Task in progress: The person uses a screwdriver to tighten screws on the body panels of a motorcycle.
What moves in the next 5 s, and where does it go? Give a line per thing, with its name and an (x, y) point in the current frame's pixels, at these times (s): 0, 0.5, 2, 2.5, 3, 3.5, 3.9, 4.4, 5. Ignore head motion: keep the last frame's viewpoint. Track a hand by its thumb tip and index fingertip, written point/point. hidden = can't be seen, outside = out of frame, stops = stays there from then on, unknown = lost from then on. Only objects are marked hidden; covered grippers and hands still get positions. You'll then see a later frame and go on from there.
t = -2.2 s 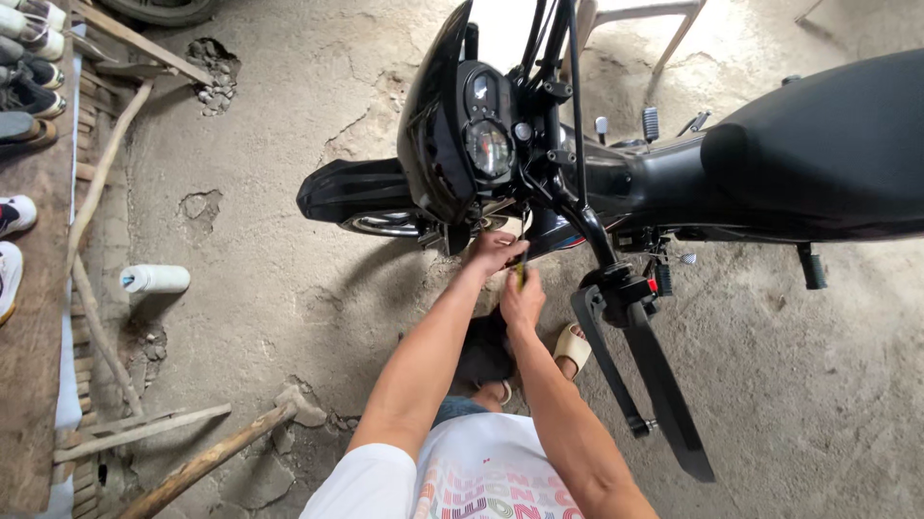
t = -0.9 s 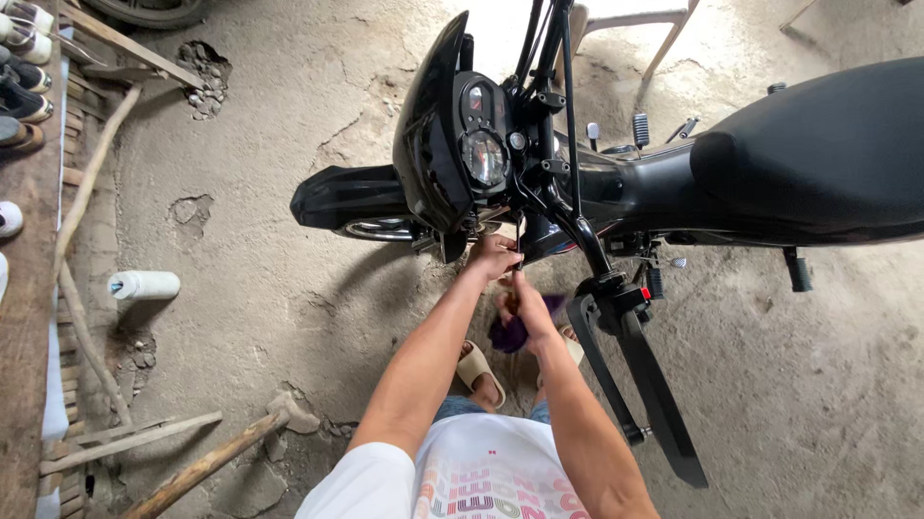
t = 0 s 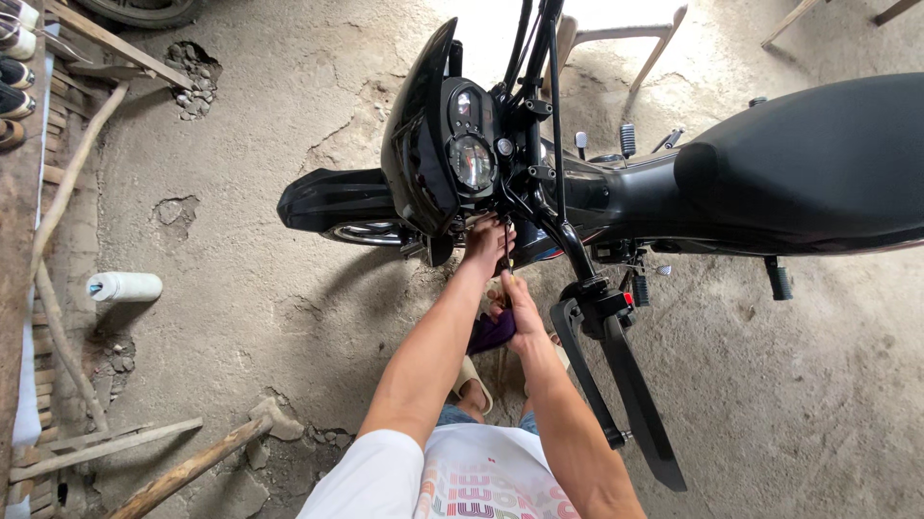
screwdriver with black and yellow handle: (507, 262) (508, 257) outside outside outside outside outside outside outside
purple and gray cloth: (492, 330) (494, 323) (917, 404) outside outside outside outside outside outside
left hand: (502, 230)/(504, 220) (490, 217)/(498, 216) (832, 297)/(843, 295) outside outside outside outside outside outside
right hand: (508, 276)/(505, 282) (512, 272)/(502, 279) outside outside outside outside outside outside outside

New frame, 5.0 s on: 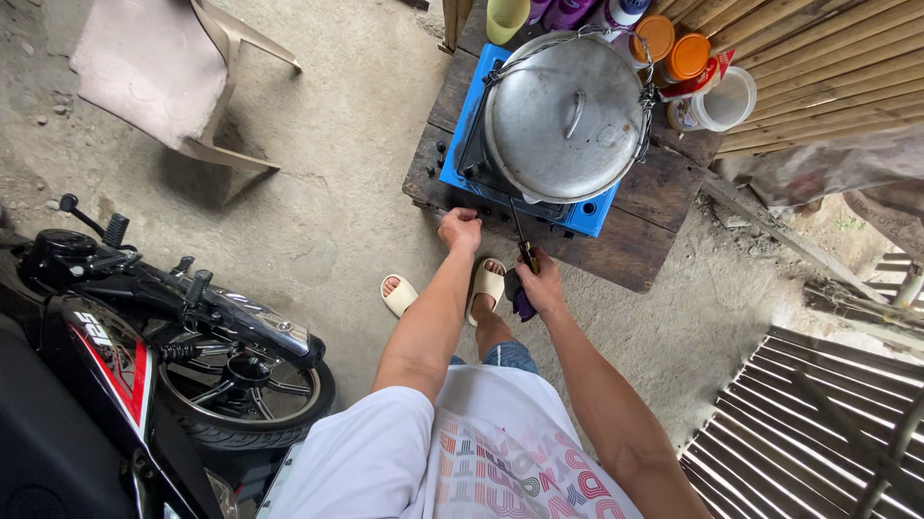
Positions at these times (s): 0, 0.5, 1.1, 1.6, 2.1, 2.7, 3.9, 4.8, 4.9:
screwdriver with black and yellow handle: (523, 241) (391, 217) (109, 148) outside outside outside outside outside outside
purple and gray cloth: (520, 296) (405, 286) (183, 223) (25, 189) outside outside outside outside outside
left hand: (479, 221)/(474, 214) (400, 263)/(408, 252) (213, 230)/(226, 229) (2, 200)/(10, 182) outside outside outside outside outside
right hand: (519, 265)/(521, 258) (392, 243)/(394, 240) (126, 175)/(131, 174) outside outside outside outside outside outside

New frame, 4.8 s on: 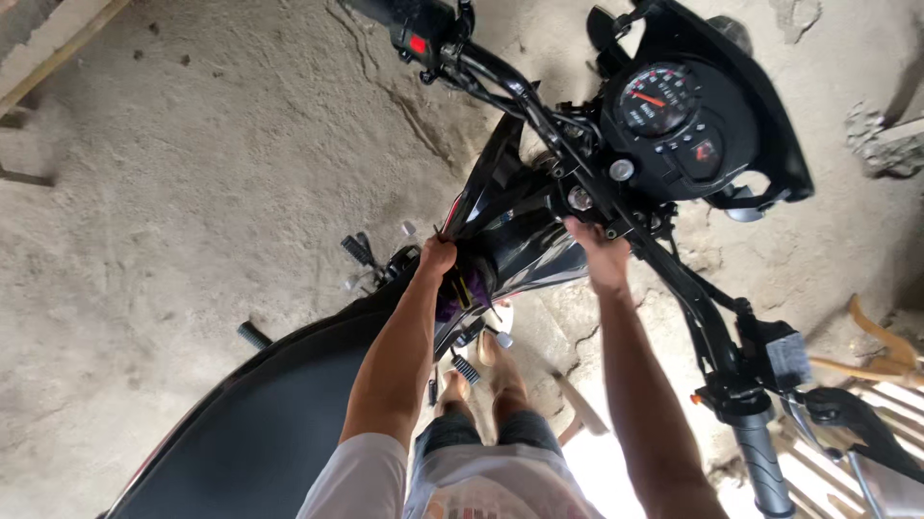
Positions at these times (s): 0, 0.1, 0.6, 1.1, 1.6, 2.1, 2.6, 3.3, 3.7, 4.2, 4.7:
screwdriver with black and yellow handle: (455, 271) (457, 268) (460, 282) (476, 281) (494, 279) (516, 277) (511, 271) (503, 263) (481, 243) (479, 250) (485, 259)
purple and gray cloth: (463, 288) (464, 280) (470, 291) (491, 268) (517, 240) (514, 247) (514, 242) (510, 226) (498, 209) (494, 215) (496, 224)
left hand: (451, 240)/(454, 239) (451, 239)/(453, 236) (451, 251)/(454, 239) (529, 278)/(530, 267) (595, 236)/(591, 231) (602, 238)/(598, 232) (598, 229)/(592, 235) (592, 232)/(593, 213) (572, 232)/(593, 211) (575, 235)/(584, 212) (577, 235)/(585, 215)
right hand: (572, 221)/(589, 206) (575, 232)/(589, 210) (588, 244)/(597, 240) (585, 235)/(592, 234) (571, 235)/(593, 219) (571, 245)/(604, 217) (589, 231)/(608, 217) (603, 231)/(604, 223) (588, 234)/(593, 233) (588, 242)/(592, 235) (587, 230)/(598, 214)

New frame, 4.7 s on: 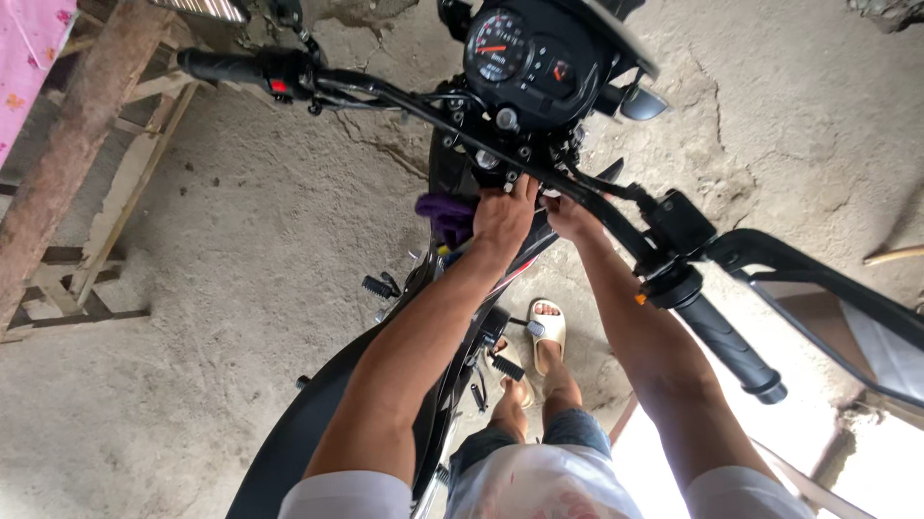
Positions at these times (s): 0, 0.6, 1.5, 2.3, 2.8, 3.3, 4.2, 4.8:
screwdriver with black and yellow handle: (448, 249) (467, 256) (462, 256) (442, 257) (439, 283) (437, 306) (431, 286) (450, 289)
purple and gray cloth: (446, 215) (464, 221) (464, 218) (446, 220) (447, 279) (458, 280) (438, 273) (458, 281)
left hand: (524, 199)/(525, 179) (513, 214)/(517, 186) (503, 213)/(516, 188) (494, 211)/(511, 177) (474, 250)/(470, 225) (424, 253)/(430, 251) (409, 254)/(413, 253) (427, 269)/(431, 261)
right hand: (546, 194)/(553, 176) (530, 166)/(521, 169) (531, 173)/(532, 157) (540, 185)/(546, 171) (519, 188)/(525, 162) (492, 204)/(519, 184) (503, 242)/(523, 214) (497, 291)/(493, 280)

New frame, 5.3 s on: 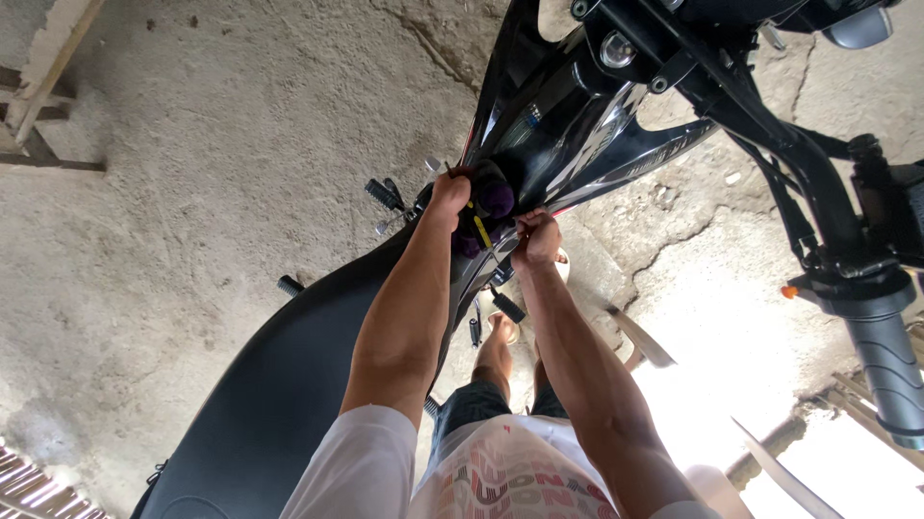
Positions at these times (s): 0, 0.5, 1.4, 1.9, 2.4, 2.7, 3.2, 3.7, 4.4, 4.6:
screwdriver with black and yellow handle: (474, 215) (473, 217) (475, 220) (475, 217) (467, 215) (466, 214) (540, 261) (570, 247) (548, 242) (523, 254)
purple and gray cloth: (488, 206) (490, 206) (489, 210) (486, 208) (483, 204) (480, 203) (547, 224) (575, 225) (548, 225) (518, 233)
left hand: (462, 181)/(471, 170) (465, 179)/(469, 169) (470, 179)/(469, 170) (468, 172)/(470, 169) (463, 179)/(470, 171) (462, 173)/(468, 166) (520, 207)/(518, 197) (547, 210)/(553, 201) (517, 227)/(520, 210) (499, 241)/(510, 229)
right hand: (532, 220)/(534, 213) (535, 220)/(537, 217) (529, 221)/(533, 210) (616, 161)/(642, 143) (622, 138)/(636, 144) (620, 134)/(637, 142) (622, 142)/(636, 125) (625, 160)/(643, 138) (612, 155)/(639, 128) (608, 158)/(636, 125)

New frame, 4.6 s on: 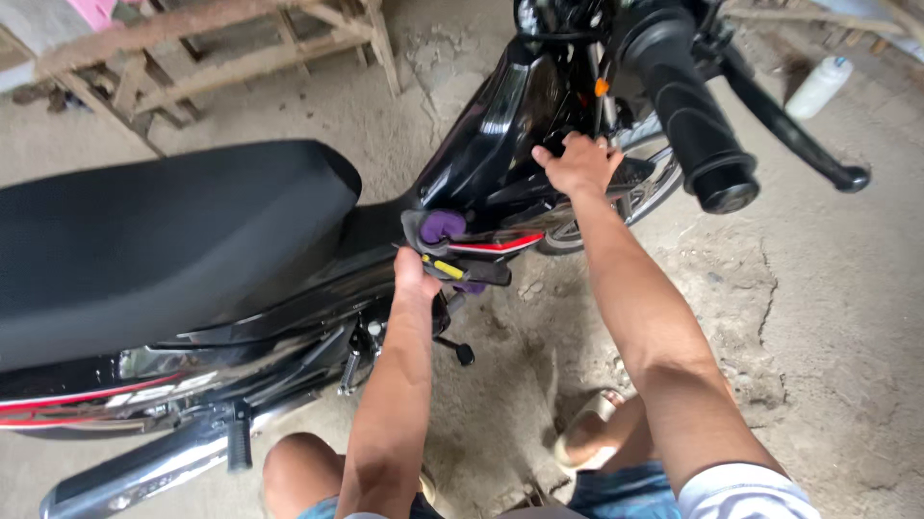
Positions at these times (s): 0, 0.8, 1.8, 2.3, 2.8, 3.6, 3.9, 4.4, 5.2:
screwdriver with black and yellow handle: (437, 265) (475, 318) (577, 257) (579, 145) (583, 142) (556, 142) stops
purple and gray cloth: (440, 236) (481, 349) (478, 289) (466, 288) (463, 287) (476, 126) (471, 124) (466, 119) (477, 121)
left hand: (417, 234)/(433, 228) (473, 289)/(476, 298) (479, 262)/(459, 221) (480, 266)/(461, 222) (474, 266)/(461, 220) (556, 100)/(564, 89) (547, 102)/(555, 91) (539, 105)/(545, 96) (550, 108)/(550, 62)
right hand: (534, 155)/(567, 147) (479, 331)/(489, 318) (564, 250)/(561, 248) (573, 148)/(580, 149) (578, 147)/(584, 156) (555, 144)/(564, 151) (556, 145)/(562, 151) (558, 147)/(567, 154) (549, 149)/(556, 155)

